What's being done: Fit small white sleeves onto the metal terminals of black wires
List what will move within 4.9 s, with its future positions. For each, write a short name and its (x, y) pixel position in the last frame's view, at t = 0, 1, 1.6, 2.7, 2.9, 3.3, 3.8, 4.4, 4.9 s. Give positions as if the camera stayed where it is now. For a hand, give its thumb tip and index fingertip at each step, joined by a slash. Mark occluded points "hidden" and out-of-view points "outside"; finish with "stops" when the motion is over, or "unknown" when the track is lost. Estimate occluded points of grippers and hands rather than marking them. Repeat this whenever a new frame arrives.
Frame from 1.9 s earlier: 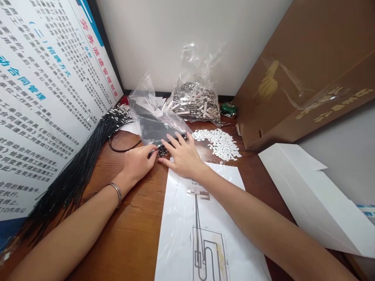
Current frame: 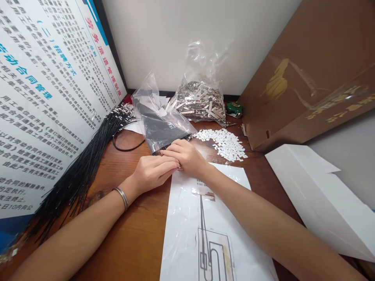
thin black wire with metal terminal: hidden (191, 142) (193, 142) (198, 140) (199, 140) (200, 140) (200, 139) (201, 143) (191, 162)
left hand: (175, 168)/(178, 166) (176, 165)/(175, 147) (171, 161)/(173, 158) (167, 153)/(168, 153) (166, 152)/(167, 151) (166, 154)/(168, 153) (164, 153)/(168, 155) (168, 156)/(170, 153) (183, 181)/(194, 176)
right hand: (167, 157)/(160, 154) (224, 124)/(206, 133) (227, 126)/(212, 136) (221, 126)/(209, 136) (222, 126)/(211, 137) (222, 125)/(211, 136) (220, 125)/(207, 135) (221, 124)/(208, 139) (205, 126)/(197, 142)

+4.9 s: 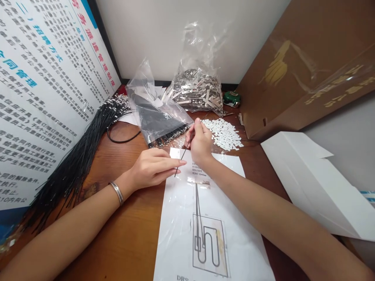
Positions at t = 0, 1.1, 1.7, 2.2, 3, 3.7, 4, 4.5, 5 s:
thin black wire with metal terminal: (185, 151) (188, 153) (189, 151) (146, 179) (140, 201) (145, 208) (145, 207) (150, 207) (154, 213)
left hand: (177, 171)/(188, 165) (183, 185)/(183, 187) (182, 191)/(186, 184) unknown
right hand: (200, 115)/(192, 132) (198, 116)/(188, 133) (197, 118)/(188, 133) (156, 160)/(154, 164) (169, 133)/(167, 141) (151, 162)/(159, 171) (152, 161)/(161, 171) (195, 115)/(195, 125) (206, 131)/(202, 131)

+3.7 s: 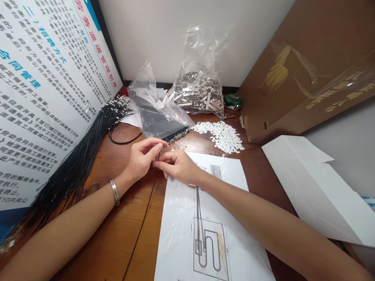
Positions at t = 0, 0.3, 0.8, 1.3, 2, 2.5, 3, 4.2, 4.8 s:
thin black wire with metal terminal: (146, 210) (146, 209) (151, 209) (155, 215) (153, 216) (148, 208) (154, 209) (160, 203) (161, 201)
small white sleeve: hidden hidden hidden hidden (202, 132) (173, 147) stops
left hand: (164, 144)/(166, 147) (166, 145)/(166, 148) (165, 146)/(167, 146) (173, 153)/(175, 154) (175, 154)/(174, 156) (170, 149)/(169, 151) (173, 149)/(168, 151) stops
right hand: (152, 164)/(160, 173) (153, 163)/(162, 173) (197, 117)/(196, 128) (207, 133)/(204, 133) (204, 133)/(203, 134) (174, 148)/(176, 147) (172, 151)/(176, 144) (175, 151)/(175, 149) (175, 152)/(173, 150)

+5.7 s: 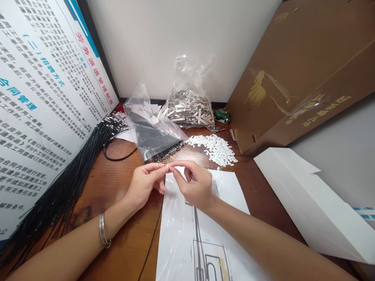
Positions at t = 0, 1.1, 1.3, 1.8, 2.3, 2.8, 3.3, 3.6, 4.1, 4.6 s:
right hand: (174, 168)/(173, 167) (170, 167)/(175, 159) (170, 167)/(175, 159) (170, 169)/(174, 161) (171, 169)/(173, 162) (171, 169)/(173, 163) (171, 169)/(174, 163) (170, 168)/(174, 162) (171, 167)/(174, 167) (172, 169)/(173, 169)

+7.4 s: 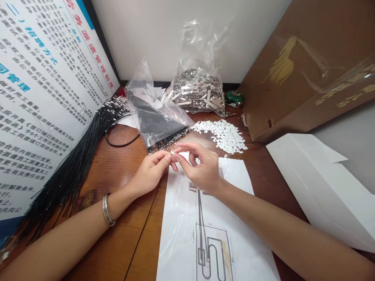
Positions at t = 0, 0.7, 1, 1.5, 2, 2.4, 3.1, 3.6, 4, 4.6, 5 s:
thin black wire with metal terminal: (146, 216) (146, 216) (146, 217) (140, 217) (140, 218) (140, 218) (139, 219) (136, 219) (138, 218) stops
left hand: (173, 155)/(176, 165) (172, 156)/(175, 166) (172, 157)/(173, 168) (172, 155)/(172, 164) (171, 155)/(173, 166) (171, 155)/(172, 168) (172, 156)/(172, 166) (169, 156)/(169, 166) (170, 157)/(169, 167) (170, 158)/(166, 170) (170, 158)/(168, 171)
right hand: (180, 154)/(178, 147) (178, 155)/(179, 147) (178, 155)/(180, 149) (178, 156)/(176, 151) (177, 156)/(174, 153) (176, 156)/(174, 153) (175, 155)/(170, 157) (175, 159)/(167, 155) (175, 157)/(172, 159) (174, 159)/(177, 165) (174, 159)/(177, 165)

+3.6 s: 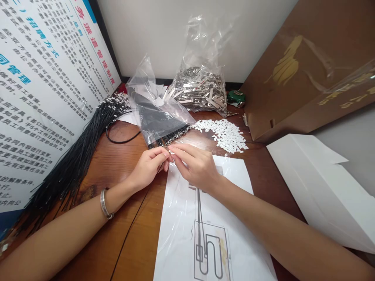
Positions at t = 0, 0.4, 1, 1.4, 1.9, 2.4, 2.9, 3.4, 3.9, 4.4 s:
thin black wire with metal terminal: (135, 214) (138, 213) (138, 213) (138, 214) (138, 214) (144, 212) (141, 211) (142, 210) (144, 191) (129, 207)
small white sleeve: (170, 152) (171, 152) (171, 153) (171, 154) (170, 153) (172, 151) (172, 151) (176, 146) (197, 128) (178, 145)
left hand: (170, 153)/(170, 163) (171, 154)/(170, 164) (171, 155)/(166, 167) (171, 155)/(168, 168) (172, 155)/(168, 167) (176, 152)/(174, 157) (176, 152)/(171, 157) (175, 155)/(173, 157) (176, 158)/(178, 157) (159, 144)/(172, 157)
right hand: (176, 156)/(167, 152) (175, 154)/(172, 156) (175, 156)/(178, 162) (175, 157)/(177, 162) (175, 156)/(175, 160) (178, 152)/(172, 149) (177, 154)/(173, 155) (182, 149)/(176, 149) (199, 129)/(193, 134) (183, 148)/(173, 145)

